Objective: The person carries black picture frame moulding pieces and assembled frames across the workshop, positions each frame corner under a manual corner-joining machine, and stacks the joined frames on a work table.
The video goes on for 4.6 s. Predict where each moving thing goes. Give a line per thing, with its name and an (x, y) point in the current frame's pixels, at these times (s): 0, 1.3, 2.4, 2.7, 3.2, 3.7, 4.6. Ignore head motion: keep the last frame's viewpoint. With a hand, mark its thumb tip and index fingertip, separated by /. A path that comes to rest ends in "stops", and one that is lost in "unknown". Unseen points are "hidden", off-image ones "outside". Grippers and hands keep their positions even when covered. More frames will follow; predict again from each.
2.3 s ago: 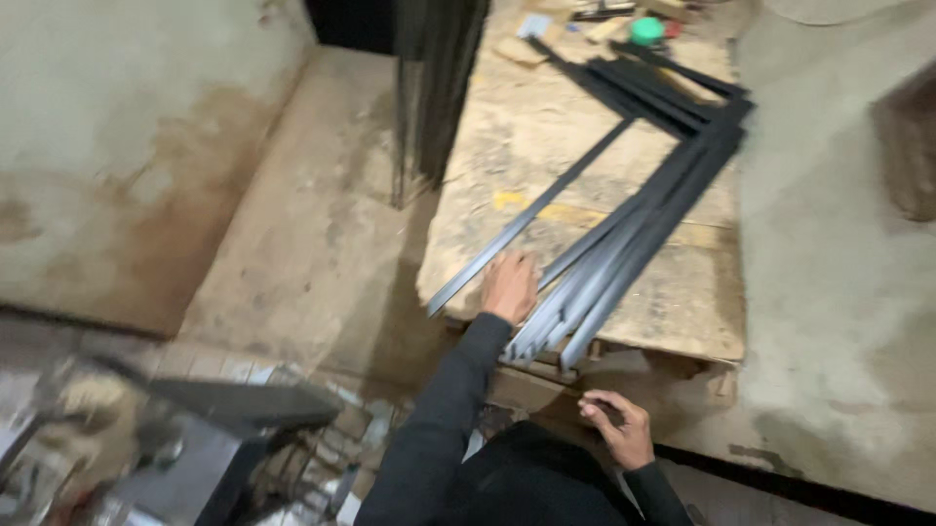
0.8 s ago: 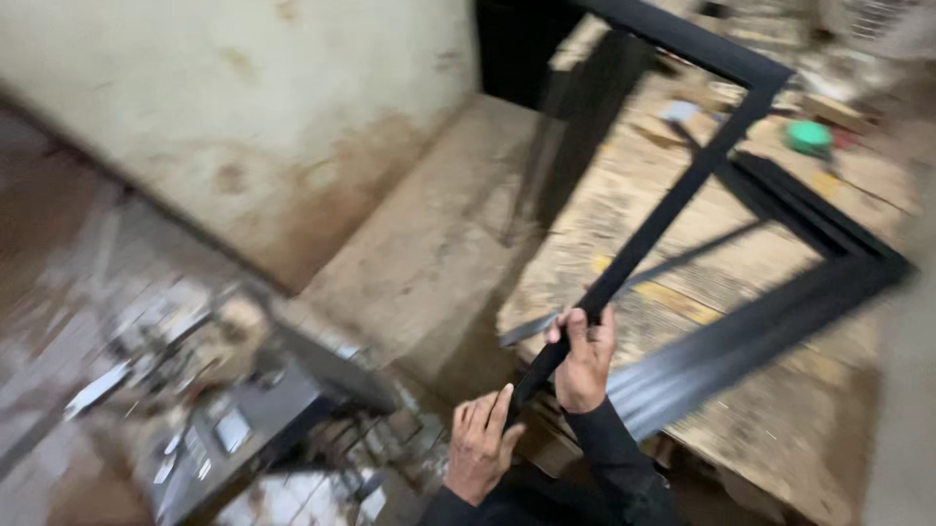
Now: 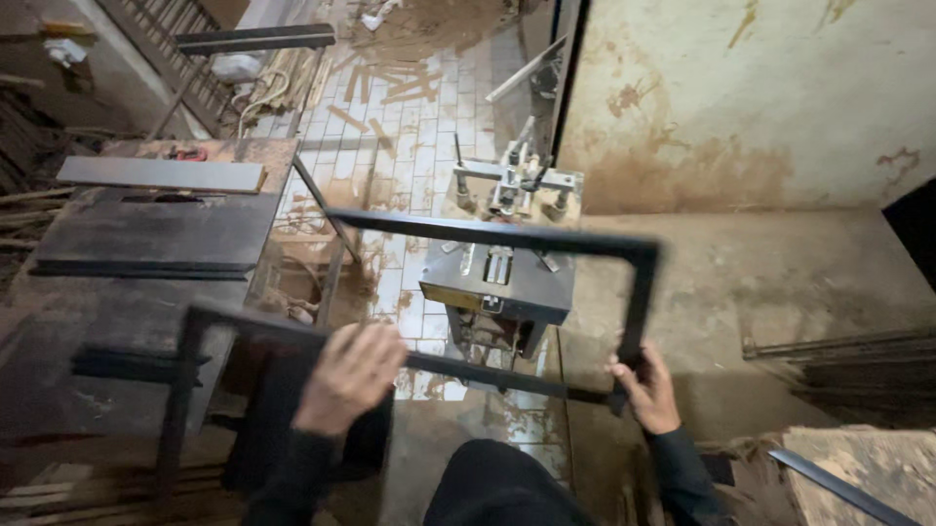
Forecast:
black picture frame (two L-shaped halves): (461, 368) (415, 289) (435, 295) (391, 307) (389, 308) (344, 244) (429, 287)
left hand: (395, 356)/(404, 337) (379, 318)/(381, 298) (431, 304)/(415, 277) (318, 463)/(295, 467) (348, 514)/(356, 493) (225, 485)/(229, 460) (422, 296)/(425, 276)
right hand: (616, 365)/(622, 340) (588, 314)/(597, 314) (590, 331)/(594, 328) (581, 309)/(580, 308) (483, 291)/(513, 252) (418, 292)/(429, 285) (579, 328)/(588, 325)

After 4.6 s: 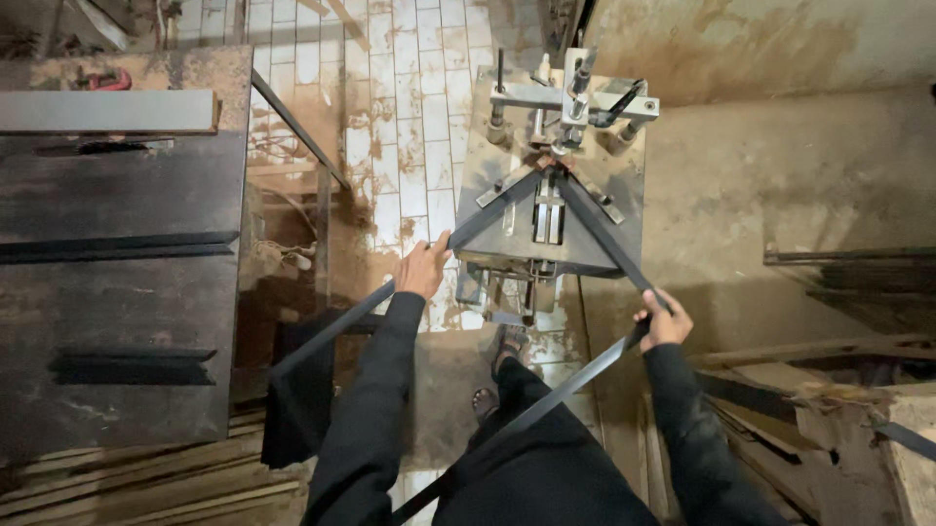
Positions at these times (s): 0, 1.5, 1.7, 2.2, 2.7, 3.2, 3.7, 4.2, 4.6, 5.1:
black picture frame (two L-shaped halves): (461, 238) (431, 255) (403, 280) (410, 416) (378, 397) (356, 374) hidden hidden hidden hidden
left hand: (453, 249)/(453, 224) (398, 288)/(398, 263) (359, 339)/(348, 304) (370, 485)/(341, 456) (373, 427)/(363, 415) (349, 392)/(338, 376) (515, 369)/(507, 340) outside outside outside
right hand: (643, 277)/(652, 271) (628, 260)/(623, 266) (623, 288)/(618, 282) (469, 368)/(470, 353) (547, 392)/(551, 347) (686, 427)/(714, 397) (691, 484)/(708, 459) outside outside outside

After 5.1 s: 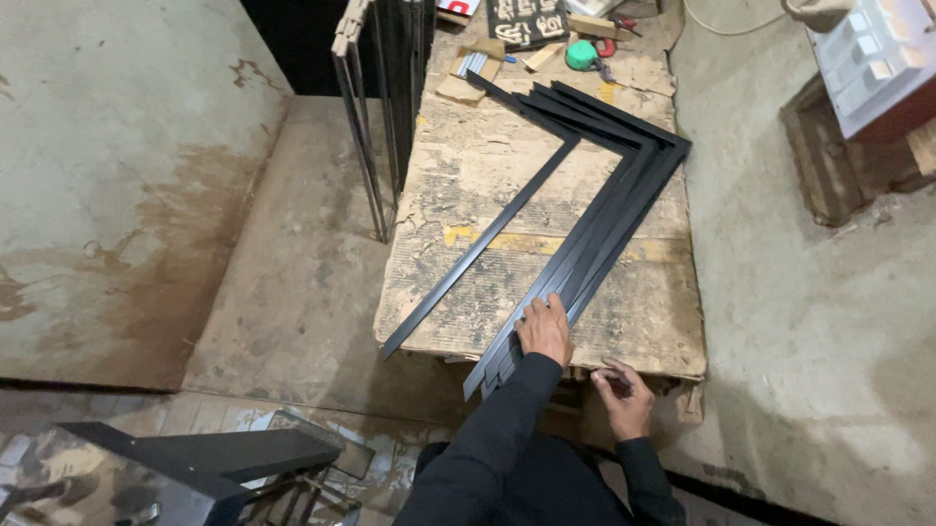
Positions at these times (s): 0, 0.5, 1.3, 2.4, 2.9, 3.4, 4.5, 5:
black picture frame (two L-shaped halves): (600, 241) (612, 227) (87, 446) outside outside outside outside outside
left hand: (560, 331)/(552, 307) (533, 321)/(532, 298) (226, 492)/(218, 443) outside outside outside outside outside
right hand: (597, 373)/(605, 356) (588, 255)/(593, 243) (343, 439)/(312, 410) (172, 507)/(135, 505) (267, 499)/(272, 479) (218, 470)/(227, 452) (234, 469)/(236, 459) (198, 483)/(201, 477)

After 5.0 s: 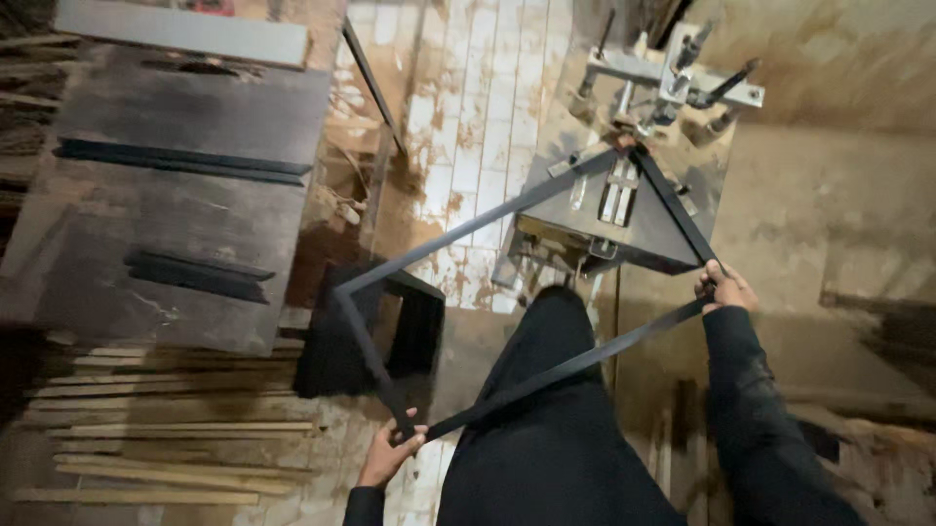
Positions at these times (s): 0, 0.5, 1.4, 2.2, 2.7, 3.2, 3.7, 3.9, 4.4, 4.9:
black picture frame (two L-shaped halves): (475, 224) (478, 222) (541, 119) (531, 206) (532, 209) (528, 215) (481, 244) (456, 302) (447, 380) (416, 343)
left hand: (428, 428)/(420, 401) (436, 431)/(433, 408) (385, 257)/(357, 227) (524, 214)/(529, 186) (525, 219)/(532, 193) (528, 224)/(531, 195) (415, 304)/(411, 271) (390, 363)/(348, 327) (412, 424)/(409, 400) (410, 355)/(402, 343)
right hand: (708, 244)/(709, 243) (671, 237)/(693, 252) (596, 288)/(609, 270) (710, 262)/(715, 258) (704, 268)/(709, 266) (707, 266)/(708, 262) (713, 286)/(699, 290) (732, 281)/(718, 276) (490, 349)/(487, 318) (699, 413)/(706, 399)

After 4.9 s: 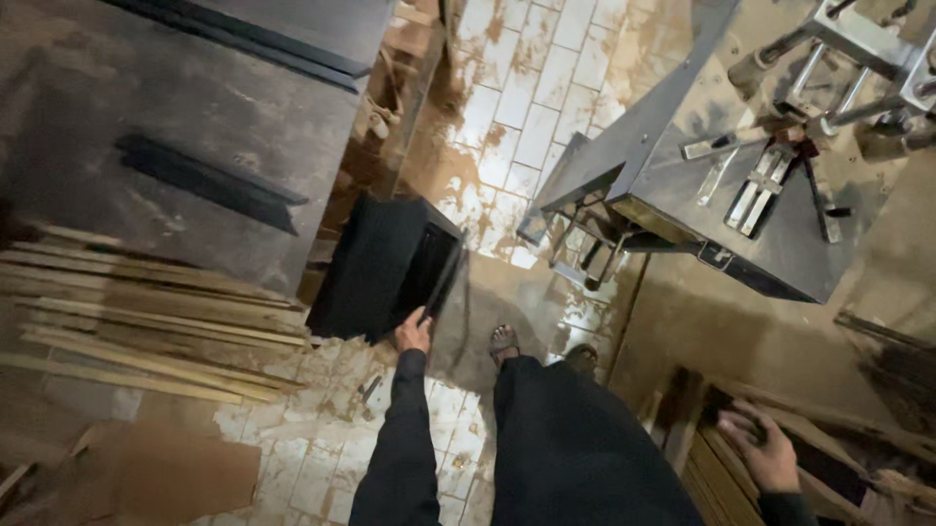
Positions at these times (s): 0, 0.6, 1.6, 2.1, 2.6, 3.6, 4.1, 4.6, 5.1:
black picture frame (two L-shaped halves): hidden hidden outside outside outside (725, 350) (660, 159) (583, 177) (588, 162)
left hand: (435, 302)/(427, 286) (454, 288)/(439, 263) outside outside outside (601, 290)/(621, 277) (447, 237)/(452, 177) (510, 201)/(519, 168) (541, 179)/(550, 148)
right hand: (730, 421)/(737, 407) (736, 483)/(743, 464) outside outside outside outside (925, 335)/outside (796, 298)/(805, 302) (815, 266)/(826, 272)

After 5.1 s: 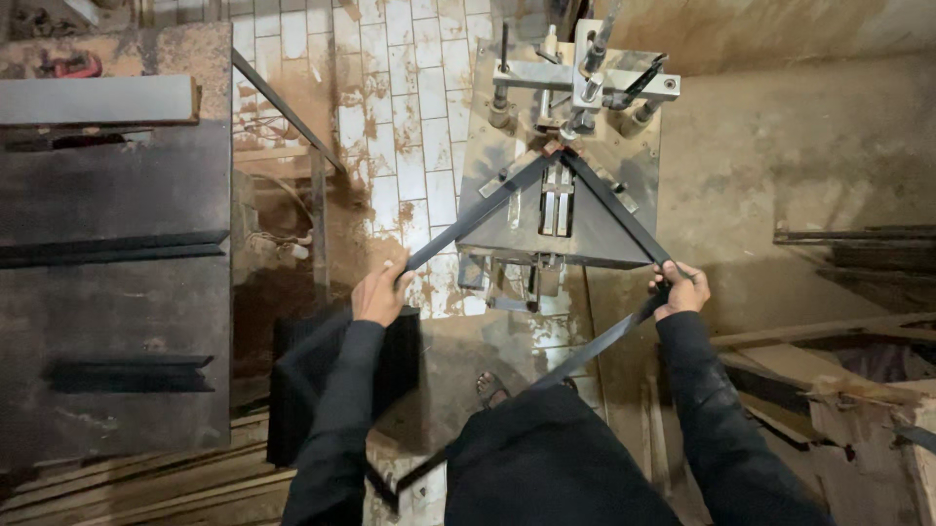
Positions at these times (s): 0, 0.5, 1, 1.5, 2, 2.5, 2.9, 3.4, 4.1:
black picture frame (two L-shaped halves): (443, 243) (449, 229) (450, 231) (437, 267) (429, 272) (332, 246) (412, 233) (476, 249) (482, 239)
left hand: (413, 271)/(409, 243) (429, 252)/(429, 225) (428, 252)/(425, 226) (422, 486)/(415, 476) (414, 523)/(410, 505) outside/(245, 516) (362, 319)/(347, 287) (470, 256)/(469, 227) (476, 255)/(475, 226)
right hand: (668, 246)/(681, 247) (656, 245)/(663, 242) (652, 244)/(660, 238) (677, 251)/(673, 254) (480, 292)/(493, 238) (448, 291)/(460, 272) (649, 305)/(672, 294) (681, 292)/(686, 284) (678, 269)/(683, 264)

